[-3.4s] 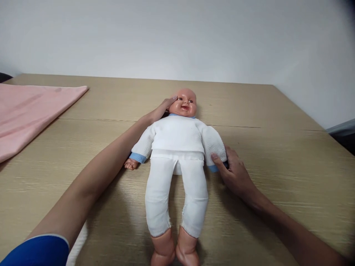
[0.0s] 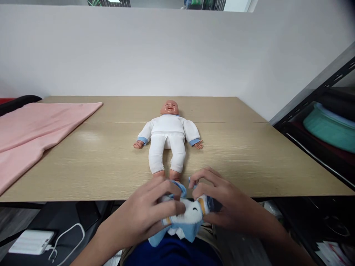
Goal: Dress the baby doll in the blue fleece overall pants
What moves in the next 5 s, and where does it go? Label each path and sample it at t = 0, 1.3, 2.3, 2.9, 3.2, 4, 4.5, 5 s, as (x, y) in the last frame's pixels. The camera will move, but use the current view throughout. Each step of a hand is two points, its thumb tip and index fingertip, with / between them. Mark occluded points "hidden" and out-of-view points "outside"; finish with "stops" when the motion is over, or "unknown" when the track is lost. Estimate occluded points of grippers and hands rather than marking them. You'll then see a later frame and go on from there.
blue fleece overall pants: (183, 216) (171, 208) (170, 206) (166, 195) (166, 191) (166, 172) (167, 165) (173, 163)
left hand: (175, 211)/(184, 211) (167, 203)/(167, 199) (151, 212)/(163, 217) (152, 188)/(153, 178) (152, 188)/(154, 178) (148, 166)/(150, 158) (148, 159)/(152, 151) (147, 147)/(151, 151)
right hand: (199, 209)/(195, 204) (182, 196)/(171, 186) (182, 235)/(157, 203) (168, 182)/(165, 178) (165, 183)/(162, 167) (163, 171)/(160, 159) (169, 162)/(166, 151) (187, 151)/(187, 153)

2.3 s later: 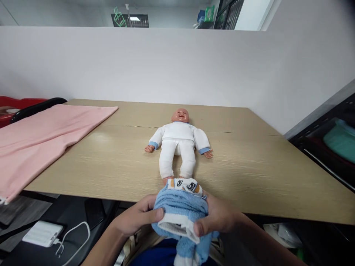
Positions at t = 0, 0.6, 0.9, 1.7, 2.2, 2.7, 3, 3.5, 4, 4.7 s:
blue fleece overall pants: (182, 213) (175, 201) (174, 198) (176, 178) (177, 171) (184, 170) (186, 170) (188, 175) (185, 176) (186, 169)
left hand: (164, 216)/(173, 223) (161, 193)/(162, 183) (161, 193)/(162, 183) (158, 170)/(161, 163) (160, 163)/(163, 156) (159, 152)/(162, 156) (178, 158)/(178, 145) (181, 177)/(183, 169) (174, 176)/(183, 170) (172, 178)/(185, 171)
right hand: (196, 242)/(169, 209) (177, 188)/(175, 184) (175, 189)/(171, 173) (173, 177)/(171, 165) (179, 169)/(177, 157) (199, 159)/(198, 161) (194, 151)/(192, 158) (198, 164)/(190, 162) (199, 175)/(188, 169) (196, 172)/(188, 165)

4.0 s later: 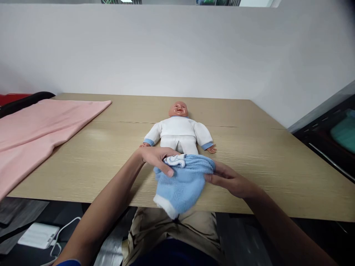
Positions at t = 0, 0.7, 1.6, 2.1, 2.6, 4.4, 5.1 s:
blue fleece overall pants: (184, 180) (186, 172) (198, 183) (203, 190) (197, 179) (182, 155) (182, 153)
left hand: (173, 180)/(183, 171) (170, 184)/(185, 172) (192, 179)/(194, 173) (193, 179)/(194, 170) (191, 181)/(198, 171) (165, 138)/(164, 135) (166, 140)/(168, 140)
right hand: (201, 179)/(187, 171) (197, 175)/(187, 166) (201, 193)/(203, 179) (207, 196)/(211, 188) (206, 180)/(207, 175) (196, 135)/(197, 138) (198, 141)/(200, 146)

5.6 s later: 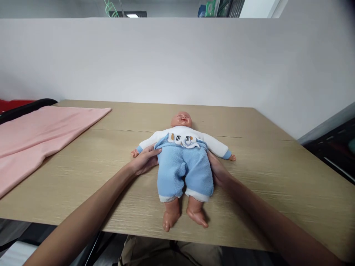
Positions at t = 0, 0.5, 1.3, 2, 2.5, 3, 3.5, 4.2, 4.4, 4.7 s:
baby doll in white top: (183, 153) (184, 159) (183, 152) (181, 150) (184, 145) (184, 146) (187, 149) (186, 148) (186, 148) (187, 152)
blue fleece overall pants: (184, 164) (185, 172) (184, 169) (181, 167) (186, 159) (185, 161) (189, 164) (188, 161) (187, 161) (186, 162)
left hand: (164, 150)/(168, 147) (160, 152)/(167, 151) (167, 143)/(166, 149) (163, 155)/(166, 150) (166, 142)/(163, 149) (163, 138)/(167, 142) unknown
right hand: (201, 149)/(195, 146) (207, 152)/(201, 156) (196, 146)/(199, 153) (198, 154)/(198, 157) (204, 143)/(196, 148) (206, 141)/(200, 149) (210, 141)/(210, 147) (207, 136)/(209, 133) (184, 127)/(182, 125) (159, 141)/(148, 140)

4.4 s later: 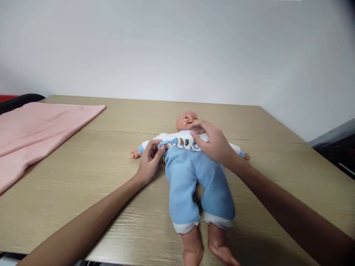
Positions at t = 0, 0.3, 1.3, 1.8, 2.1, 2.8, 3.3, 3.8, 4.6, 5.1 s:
left hand: (166, 146)/(165, 146) (167, 150)/(165, 151) (159, 137)/(158, 141) (167, 134)/(164, 136) unknown
right hand: (192, 131)/(189, 130) (161, 145)/(149, 144) (167, 141)/(161, 145) (175, 132)/(175, 132) (172, 133)/(175, 133) (188, 133)/(188, 127) (194, 137)/(196, 138) (227, 147)/(225, 146) (243, 150)/(250, 138) (223, 149)/(223, 142)

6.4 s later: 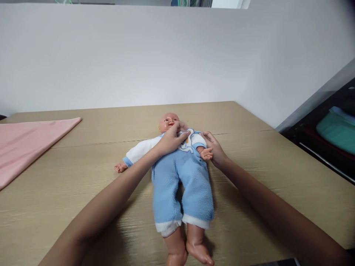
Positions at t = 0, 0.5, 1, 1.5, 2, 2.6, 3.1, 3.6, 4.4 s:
blue fleece overall pants: (180, 176) (180, 174) (179, 175) (178, 174) (179, 173) (179, 173) (180, 169) stops
left hand: (191, 132)/(188, 131) (183, 132)/(183, 130) (178, 135)/(181, 131) (177, 136)/(181, 132) (155, 144)/(155, 143) (154, 156)/(153, 159) (149, 152)/(149, 155) (148, 153)/(149, 151) (197, 149)/(201, 137)

